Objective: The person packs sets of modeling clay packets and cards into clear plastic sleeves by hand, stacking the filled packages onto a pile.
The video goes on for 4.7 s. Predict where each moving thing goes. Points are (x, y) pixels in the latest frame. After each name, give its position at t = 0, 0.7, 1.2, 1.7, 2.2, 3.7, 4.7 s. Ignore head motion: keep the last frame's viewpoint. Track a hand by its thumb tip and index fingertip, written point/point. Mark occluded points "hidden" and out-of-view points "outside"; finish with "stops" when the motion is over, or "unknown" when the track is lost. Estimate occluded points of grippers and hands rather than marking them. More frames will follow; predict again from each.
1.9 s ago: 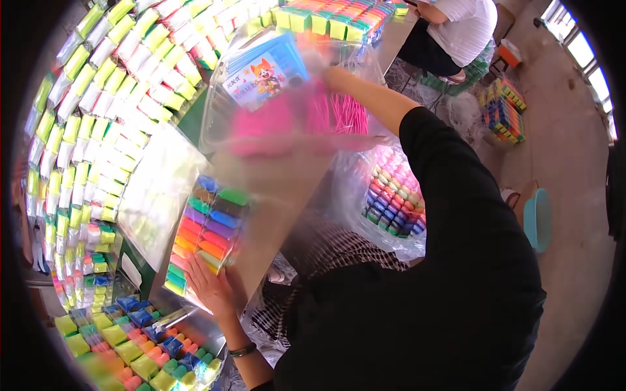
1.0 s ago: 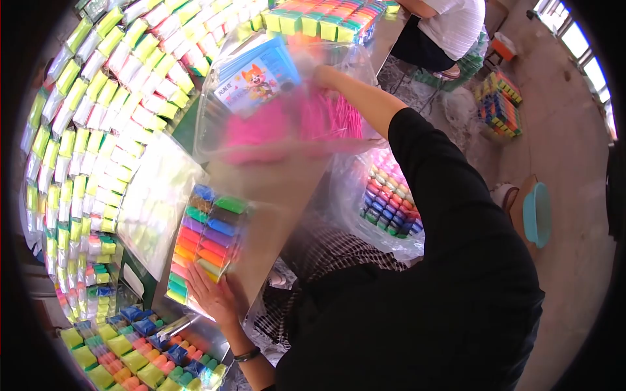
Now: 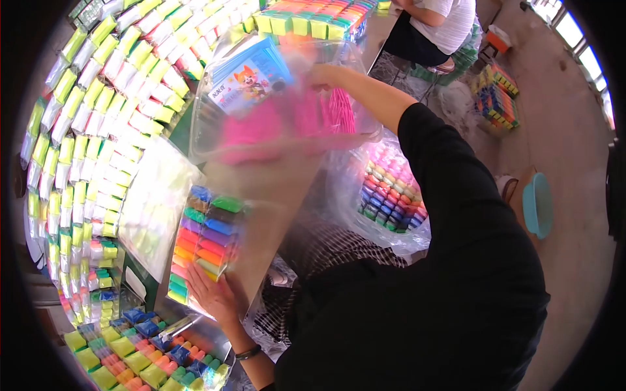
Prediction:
clear sleeve filled with colorful clay packets: (206, 248) (206, 248) (206, 248) (199, 244) (198, 246) (213, 255) (250, 274)
small bunch of pink plastic clay tools: hidden (312, 108) (308, 110) (260, 184) (217, 265) (218, 289) hidden
left hand: (220, 276)/(194, 264) (220, 275)/(194, 264) (218, 280)/(193, 266) (207, 275)/(185, 259) (204, 274)/(182, 259) (255, 308)/(226, 289) (211, 316)/(199, 309)
right hand: (304, 90)/(311, 90) (310, 118)/(309, 110) (316, 111)/(318, 107) (234, 275)/(229, 273) (242, 292)/(237, 289) (284, 227)/(264, 225) (266, 216)/(248, 213)

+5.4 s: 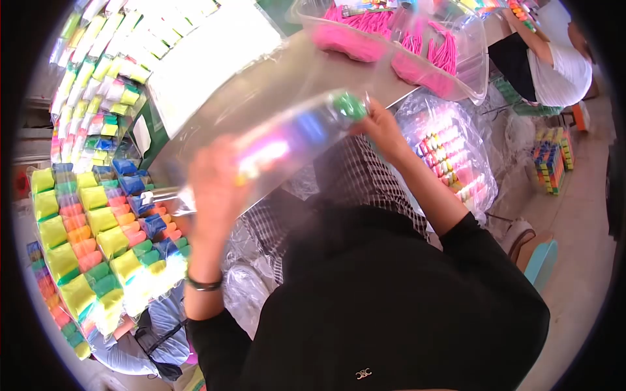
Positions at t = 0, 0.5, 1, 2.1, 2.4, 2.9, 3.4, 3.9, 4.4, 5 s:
clear sleeve filled with colorful clay packets: (284, 144) (286, 142) (281, 131) (132, 124) (109, 138) (93, 104) hidden hidden hidden hidden
clear plastic sleeve: hidden hidden hidden hidden hidden hidden (137, 75) (248, 126) (236, 132) (248, 134)
left hand: (253, 175)/(235, 145) (271, 159)/(245, 131) (261, 154)/(238, 130) (200, 202)/(189, 172) (115, 219)/(125, 152) (145, 194)/(144, 154) (237, 163)/(215, 147) (219, 135)/(210, 124) (231, 161)/(217, 143) (229, 163)/(212, 145)
right hand: (357, 113)/(349, 102) (356, 115)/(357, 121) (354, 94)/(355, 103) (249, 157)/(234, 106) (173, 67)/(167, 69) (169, 64)/(161, 74) (109, 30)/(110, 36) (277, 159)/(263, 146) (59, 276)/(59, 264) unknown

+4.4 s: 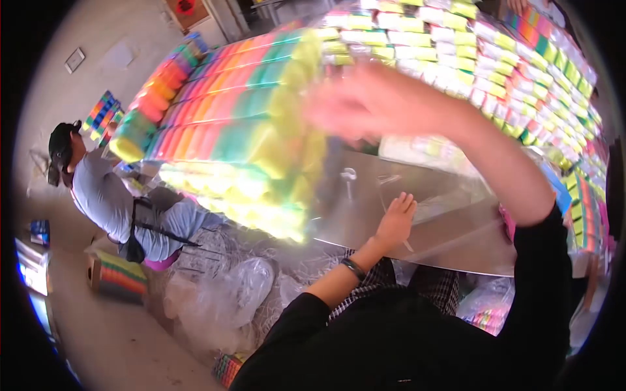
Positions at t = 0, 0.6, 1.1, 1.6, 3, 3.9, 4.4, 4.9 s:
clear plastic sleeve: (430, 210) (439, 220) (436, 227) (444, 228) (442, 212) (446, 213) stops
strip of clay packets, blue to lime: (279, 83) (270, 27) (451, 272) (454, 287) (438, 186) stops
strip of clay packets, green to pink: hidden hidden hidden hidden hidden (470, 361) (520, 368) (465, 311)
left hand: (408, 220)/(413, 201) (408, 221)/(412, 200) (407, 227)/(417, 211) (416, 220)/(416, 205) (389, 229)/(403, 208) (411, 232)/(415, 209) (412, 229)/(414, 207) (415, 224)/(415, 203)
right hand: (325, 129)/(331, 125) (268, 73)/(251, 34) (458, 322)/(466, 299) (480, 306)/(475, 278) (466, 210)/(473, 199) (451, 347)/(458, 366) (553, 349)/(570, 326) (472, 321)/(474, 297)

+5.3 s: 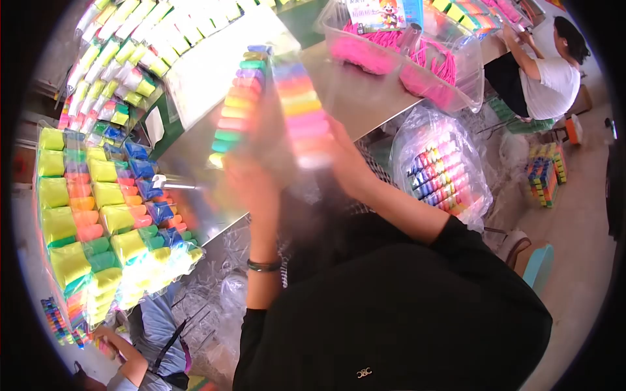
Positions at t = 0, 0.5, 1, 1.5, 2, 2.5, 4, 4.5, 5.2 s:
clear plastic sleeve: (269, 112) (264, 117) (247, 114) (269, 130) (280, 117) (280, 117) (273, 121) (274, 123) (265, 122)
strip of clay packets, blue to lime: (238, 106) (232, 116) (221, 111) (253, 119) (264, 100) (264, 100) (260, 107) (261, 105) (252, 105)
strip of clay packets, green to pink: (298, 103) (273, 104) (253, 107) (280, 140) (291, 125) (291, 125) (284, 126) (285, 123) (277, 122)
blue card with cartoon fox: hidden hidden hidden (387, 7) (382, 9) (384, 5) (279, 105) hidden hidden
left hand: (258, 171)/(242, 146) (270, 169)/(267, 169) (256, 176)/(256, 173) (280, 155)/(253, 121) (285, 147)/(269, 109) (287, 146)/(270, 109) (273, 143)/(264, 105) (274, 141)/(265, 104) (276, 140)/(269, 109)
right hand: (321, 140)/(321, 117) (288, 167)/(296, 144) (266, 162)/(275, 161) (311, 137)/(311, 131) (388, 0)/outside outside (291, 162)/(280, 155) (277, 147)/(263, 144) (420, 48)/(418, 48)

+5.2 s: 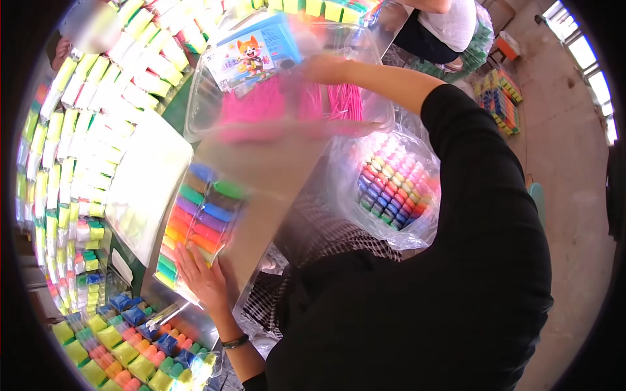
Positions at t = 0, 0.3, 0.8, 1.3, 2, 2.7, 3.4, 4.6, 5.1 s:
clear plastic sleeve: (202, 230) (202, 230) (202, 230) (202, 230) (196, 218) (195, 221) (195, 225) (214, 234) (222, 234)
strip of clay packets, blue to lime: (183, 223) (183, 223) (183, 223) (183, 223) (181, 211) (176, 214) (177, 219) (205, 234) (217, 234)
small bunch of pink plastic clay tools: hidden hidden (284, 94) (233, 105) (217, 175) (209, 253) (207, 270) (204, 283) hidden
left hand: (212, 260)/(190, 242) (212, 258)/(189, 242) (211, 261)/(188, 242) (209, 263)/(187, 243) (204, 261)/(184, 239) (200, 255)/(178, 238) (191, 271)/(167, 250) (244, 303)/(216, 284) (205, 292)/(186, 285)
right hand: (306, 77)/(304, 77) (332, 110)/(333, 105) (296, 100)/(300, 95) (236, 101)/(241, 97) (229, 262)/(228, 257) (239, 295)/(235, 289) (279, 252)/(266, 248) (241, 216)/(234, 194) (253, 206)/(235, 185)

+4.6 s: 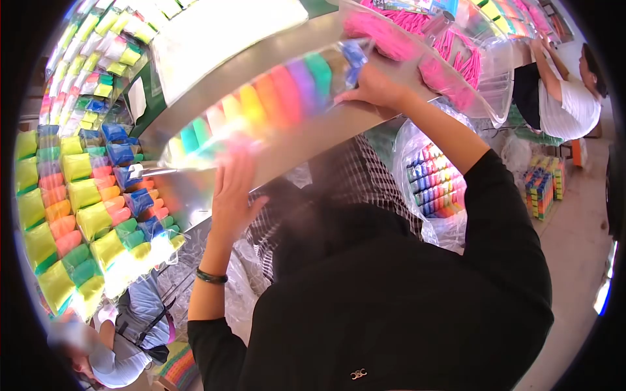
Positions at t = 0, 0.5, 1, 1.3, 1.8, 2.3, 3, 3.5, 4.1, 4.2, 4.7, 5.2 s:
clear plastic sleeve: (269, 109) (273, 116) (298, 158) (286, 108) (284, 120) (225, 51) hidden hidden hidden hidden hidden hidden
strip of clay packets, blue to lime: (264, 103) (272, 112) (274, 108) (276, 105) (279, 101) hidden hidden hidden hidden hidden hidden hidden
strip of clay packets, green to pink: hidden hidden hidden (295, 106) (292, 139) hidden hidden hidden hidden hidden hidden hidden
blue card with cartoon fox: hidden hidden (295, 163) (284, 148) (262, 116) (233, 76) hidden hidden hidden hidden hidden hidden
clear plastic sleeve: hidden hidden hidden hidden hidden hidden (209, 35) (219, 118) (241, 118) (237, 124) (261, 112) (286, 101)
strip of clay packets, blue to lime: hidden hidden hidden hidden hidden hidden hidden hidden hidden (64, 267) (66, 271) (326, 180)
left hand: (265, 197)/(250, 158) (223, 163)/(206, 144) (257, 157)/(253, 131) (273, 145)/(261, 100) (268, 167)/(228, 135) (236, 183)/(236, 148) (227, 161)/(209, 147) (166, 176)/(150, 163) (218, 157)/(212, 140) (218, 158)/(212, 144) (226, 164)/(217, 151) (227, 153)/(218, 134)
right hand: (336, 100)/(336, 78) (341, 103)/(337, 72) (383, 131)/(378, 120) (365, 148)/(347, 134) (355, 144)/(356, 109) (307, 164)/(291, 90) (191, 41)/(188, 26) (222, 66)/(227, 63) (287, 159)/(274, 136) (273, 135)/(273, 118) (75, 322)/(54, 314) (392, 226)/(362, 176)

